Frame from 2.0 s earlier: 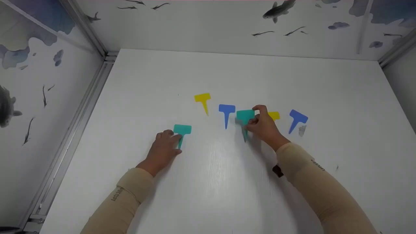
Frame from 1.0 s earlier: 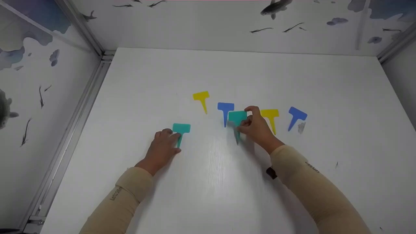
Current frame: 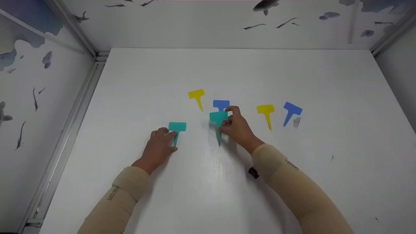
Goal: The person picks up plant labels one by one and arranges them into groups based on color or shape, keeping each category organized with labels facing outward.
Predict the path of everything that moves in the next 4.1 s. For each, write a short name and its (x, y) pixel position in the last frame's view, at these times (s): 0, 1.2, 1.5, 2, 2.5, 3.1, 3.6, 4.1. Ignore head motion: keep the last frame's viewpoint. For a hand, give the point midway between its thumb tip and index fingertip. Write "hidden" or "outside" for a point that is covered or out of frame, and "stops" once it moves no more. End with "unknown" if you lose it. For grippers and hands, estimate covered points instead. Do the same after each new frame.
teal T-shaped plant label: (218, 120) (203, 125) (200, 127) (199, 127) (198, 128) (198, 129) stops
right hand: (225, 120) (209, 125) (206, 126) (206, 127) (204, 127) (205, 128) (204, 129) (204, 132)

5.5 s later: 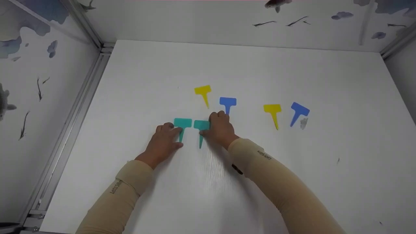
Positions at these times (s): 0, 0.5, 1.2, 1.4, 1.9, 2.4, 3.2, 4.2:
left hand: (186, 137) (186, 137) (186, 136) (186, 136) (185, 135) (186, 135) (191, 133) (200, 138)
right hand: (208, 127) (207, 127) (206, 127) (206, 127) (206, 123) (211, 123) (221, 119) (235, 114)

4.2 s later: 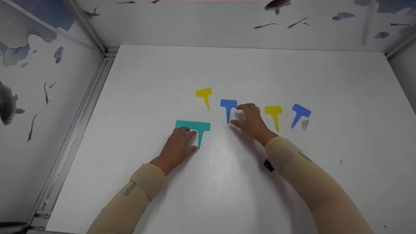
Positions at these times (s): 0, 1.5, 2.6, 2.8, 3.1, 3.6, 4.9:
left hand: (201, 140) (198, 120) (194, 101) (196, 98) (200, 97) (204, 95) (208, 97)
right hand: (236, 116) (241, 124) (227, 130) (223, 131) (216, 134) (207, 137) (202, 140)

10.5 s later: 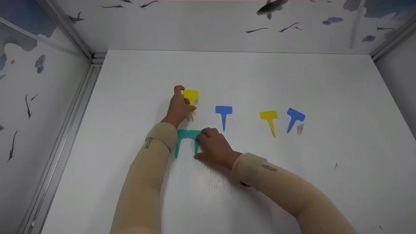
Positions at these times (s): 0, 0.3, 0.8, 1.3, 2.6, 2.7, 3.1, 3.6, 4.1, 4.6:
yellow T-shaped plant label: (191, 98) (188, 97) (186, 97) (185, 100) (197, 121) (198, 123) (203, 128) (206, 133) (211, 136) (213, 137)
left hand: (193, 99) (191, 98) (189, 98) (187, 101) (199, 122) (200, 123) (205, 129) (209, 134) (213, 136) (216, 137)
right hand: (198, 148) (198, 147) (200, 147) (201, 146) (223, 138) (225, 138) (229, 138) (231, 138) stops

